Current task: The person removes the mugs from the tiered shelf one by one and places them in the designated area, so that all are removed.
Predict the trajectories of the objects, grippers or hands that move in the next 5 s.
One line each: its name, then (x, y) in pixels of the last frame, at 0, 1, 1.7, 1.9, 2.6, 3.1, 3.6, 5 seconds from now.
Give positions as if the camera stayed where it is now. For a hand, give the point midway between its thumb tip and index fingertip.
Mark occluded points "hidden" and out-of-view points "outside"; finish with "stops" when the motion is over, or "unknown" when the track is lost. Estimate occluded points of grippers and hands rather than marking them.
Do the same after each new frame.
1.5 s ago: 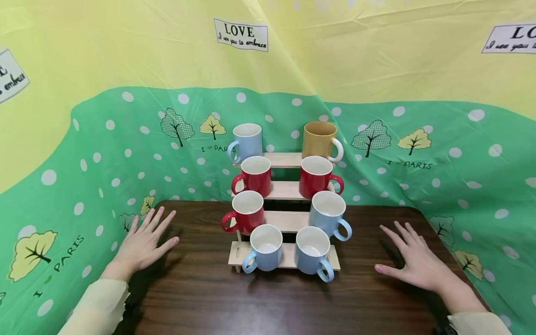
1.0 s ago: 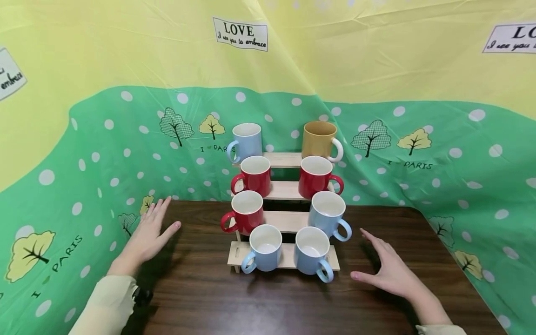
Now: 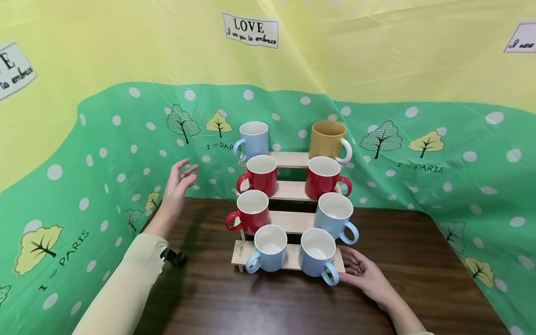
light blue mug: (255, 140) (255, 140) (254, 140) (255, 140) (237, 130) (208, 139) (203, 165) (214, 204)
left hand: (198, 166) (249, 130) (262, 131) (263, 131) (244, 120) (214, 128) (209, 157) (221, 198)

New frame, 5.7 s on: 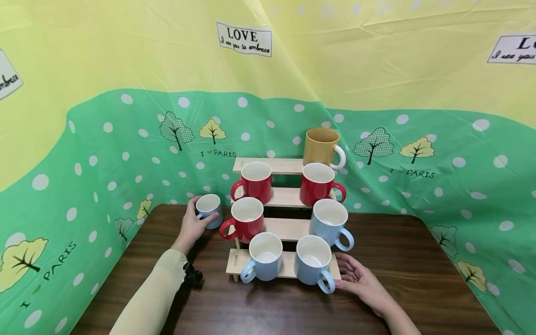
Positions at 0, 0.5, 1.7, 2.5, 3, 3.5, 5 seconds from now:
left hand: (215, 206) (214, 206) (214, 215) (233, 244) (240, 254) (243, 262) (243, 262)
right hand: (342, 268) (342, 268) (342, 268) (342, 268) (343, 268) (343, 268) (367, 164)

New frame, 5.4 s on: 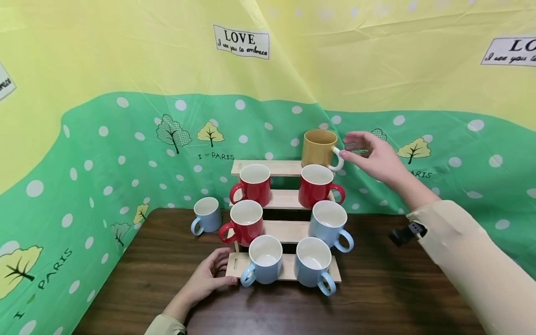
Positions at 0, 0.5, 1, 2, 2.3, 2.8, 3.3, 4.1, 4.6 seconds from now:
mustard mug with white handle: (319, 148) (319, 148) (319, 148) (329, 142) (343, 136) (371, 155) (370, 191) (358, 212) (356, 217)
right hand: (352, 144) (339, 138) (332, 141) (341, 132) (356, 127) (387, 146) (385, 183) (371, 208) (368, 214)

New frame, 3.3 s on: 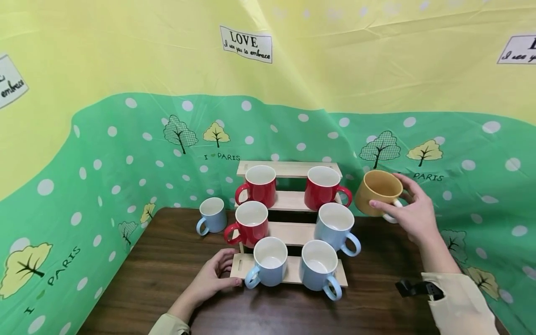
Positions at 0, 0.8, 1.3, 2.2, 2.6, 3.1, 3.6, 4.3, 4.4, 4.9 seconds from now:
mustard mug with white handle: (378, 194) (365, 215) (363, 219) (362, 220) (362, 221) stops
right hand: (393, 185) (378, 211) (375, 216) (372, 218) (373, 218) (378, 207) (381, 185) (359, 174) (354, 175) (340, 178)

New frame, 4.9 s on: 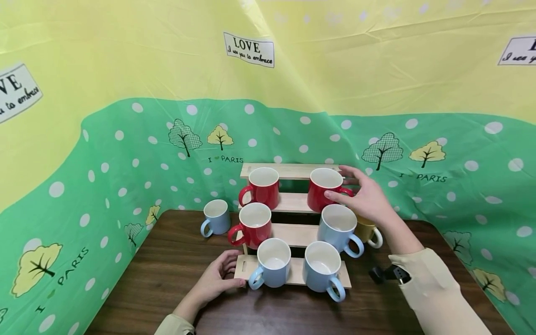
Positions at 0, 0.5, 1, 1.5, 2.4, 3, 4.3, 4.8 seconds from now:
red mug: (325, 188) (325, 188) (325, 189) (326, 188) (336, 174) (354, 167) (411, 186) (409, 199)
right hand: (342, 179) (335, 182) (336, 181) (336, 181) (351, 165) (370, 158) (428, 177) (427, 190)

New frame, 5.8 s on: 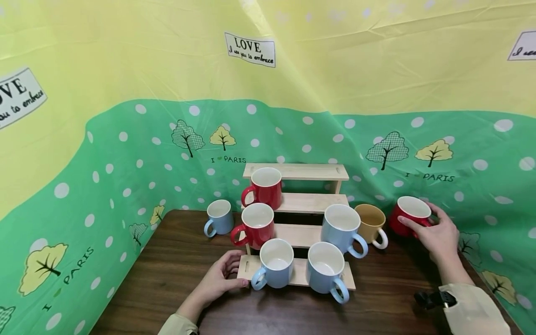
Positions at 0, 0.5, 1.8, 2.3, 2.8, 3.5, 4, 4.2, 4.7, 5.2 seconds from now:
red mug: (410, 216) (408, 221) (405, 226) stops
right hand: (427, 210) (426, 216) (422, 222) (423, 223) (434, 217) (390, 241) (367, 262) (361, 267) (355, 273) (354, 275)

